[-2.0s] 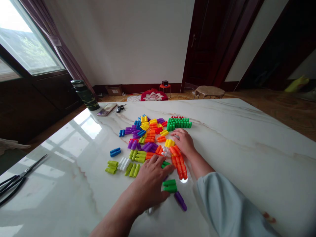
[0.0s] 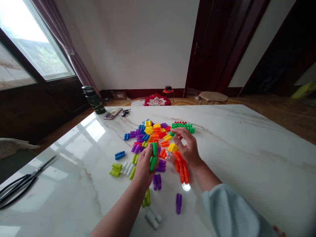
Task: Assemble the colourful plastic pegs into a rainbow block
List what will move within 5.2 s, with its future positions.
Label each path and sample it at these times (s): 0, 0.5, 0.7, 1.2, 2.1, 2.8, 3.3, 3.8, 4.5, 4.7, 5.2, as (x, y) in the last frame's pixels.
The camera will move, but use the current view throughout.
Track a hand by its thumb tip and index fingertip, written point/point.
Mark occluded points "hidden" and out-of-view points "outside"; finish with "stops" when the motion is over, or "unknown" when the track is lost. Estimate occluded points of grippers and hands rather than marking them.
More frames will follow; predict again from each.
green double peg: (154, 149) (159, 153) (165, 141) (185, 136) (183, 133) (181, 132) stops
green double peg: (153, 164) (154, 166) (157, 166) (156, 165) (155, 165) (156, 165) (161, 147) (160, 152) (187, 136) (186, 135) (188, 132)
left hand: (152, 144)/(155, 154) (159, 147)/(160, 154) (158, 146)/(164, 152) (160, 148)/(164, 149) (161, 148)/(163, 149) (161, 149)/(164, 150) (155, 145)/(159, 141) (161, 150)/(159, 140) (159, 147)/(158, 140) stops
right hand: (175, 138)/(171, 132) (159, 155)/(153, 145) (168, 143)/(164, 137) (187, 136)/(185, 133) (182, 139)/(181, 137) (183, 139)/(181, 136) (173, 140)/(171, 137) (164, 151)/(158, 148) (191, 138)/(190, 135) (189, 139)/(188, 140) (186, 139)/(185, 136)

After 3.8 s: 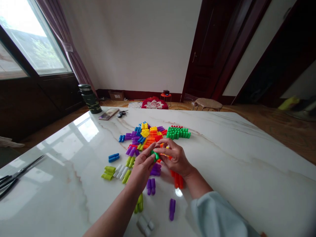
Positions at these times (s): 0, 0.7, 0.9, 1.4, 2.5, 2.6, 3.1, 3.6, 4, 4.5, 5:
green double peg: (156, 156) (183, 140) (182, 139) (184, 137) stops
white double peg: (165, 161) (165, 161) (165, 161) (165, 161) (165, 161) (165, 161) (165, 161) (165, 161) (166, 162) (165, 157) (164, 151)
left hand: (157, 154)/(156, 143) (155, 151)/(154, 143) (155, 151)/(155, 144) (156, 151)/(154, 144) (156, 151)/(155, 144) (156, 152)/(155, 144) (150, 150)/(151, 145) (164, 167)/(166, 152) (169, 174)/(177, 165) (149, 158)/(155, 151) (120, 177)/(127, 165)
right hand: (160, 155)/(154, 151) (186, 142)/(186, 139) (184, 143)/(184, 145) (182, 144)/(181, 141) (178, 143)/(176, 141) (176, 144)/(173, 141) (175, 143)/(174, 146) stops

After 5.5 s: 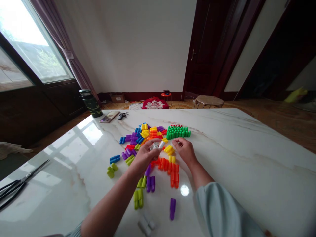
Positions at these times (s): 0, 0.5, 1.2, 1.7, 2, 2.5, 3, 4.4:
white double peg: (154, 146) (157, 149) (150, 147) (137, 147) (131, 146) stops
orange double peg: (175, 182) (175, 182) (175, 182) (175, 182) (175, 182) (175, 182) (165, 176) (162, 165)
orange double peg: (175, 170) (175, 170) (175, 170) (175, 170) (175, 170) (175, 170) (163, 166) (157, 154)
yellow double peg: (169, 150) (169, 150) (169, 150) (169, 150) (169, 150) (164, 151) (161, 151) (155, 143)
left hand: (161, 150)/(159, 142) (164, 146)/(163, 146) (158, 148)/(154, 138) (142, 144)/(145, 138) (149, 147)/(152, 144) (151, 149)/(153, 146) (152, 148)/(154, 146) (156, 145)/(157, 147)
right hand: (172, 141)/(172, 143) (166, 146)/(167, 144) (163, 146)/(165, 143) (176, 139)/(177, 140) (171, 157)/(176, 155) (168, 156)/(169, 151) (167, 165)/(170, 157) (160, 152)/(158, 149)

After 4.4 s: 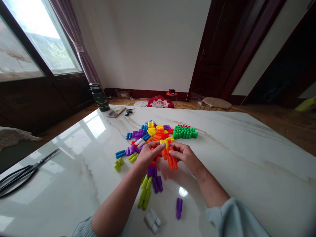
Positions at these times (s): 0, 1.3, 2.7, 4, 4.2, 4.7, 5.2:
orange double peg: (173, 164) (190, 188) stops
orange double peg: (170, 153) (169, 145) (170, 141) (179, 139) (179, 139) (177, 139) (176, 137)
yellow double peg: (166, 142) (162, 147) (167, 151) stops
left hand: (166, 144)/(165, 146) (168, 151)/(164, 146) (171, 157)/(171, 156) stops
right hand: (169, 152)/(166, 148) (170, 146)/(171, 144) (180, 143)/(180, 142) (176, 147)/(171, 140) (180, 146)/(177, 143) (182, 141)/(182, 137) (177, 145)/(172, 142)

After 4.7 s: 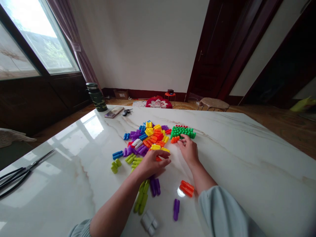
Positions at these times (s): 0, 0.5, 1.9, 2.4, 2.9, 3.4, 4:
orange double peg: (187, 189) (187, 189) (181, 141) (180, 139) stops
orange double peg: hidden hidden (150, 149) (151, 151) (152, 152) (153, 152) (158, 151)
left hand: (171, 160)/(171, 157) (170, 159)/(170, 157) (151, 146)/(153, 136) (154, 147)/(155, 137) (155, 147)/(156, 138) (155, 147)/(157, 138) (153, 139)/(162, 136)
right hand: (180, 141)/(179, 137) (175, 146)/(170, 142) (184, 142)/(185, 141) (184, 139)/(185, 140) (182, 142)/(180, 141) (181, 142)/(178, 141) (159, 156)/(155, 144)

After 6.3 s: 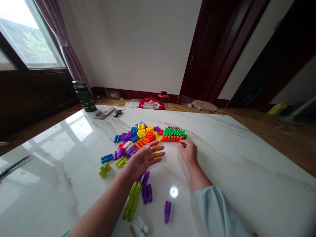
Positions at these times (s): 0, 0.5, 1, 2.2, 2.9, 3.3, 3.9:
orange double peg: hidden (143, 158) (143, 156) (187, 135) (190, 143) (189, 140) (188, 140)
left hand: (149, 146)/(158, 142) (135, 139)/(136, 136) (145, 159)/(143, 150) (154, 148)/(150, 146) (154, 148)/(151, 148) stops
right hand: (181, 144)/(179, 144) (179, 142)/(180, 145) (178, 142)/(178, 145) (186, 138)/(185, 136) (185, 144)/(188, 139) (185, 142)/(191, 136) (187, 141)/(191, 137)

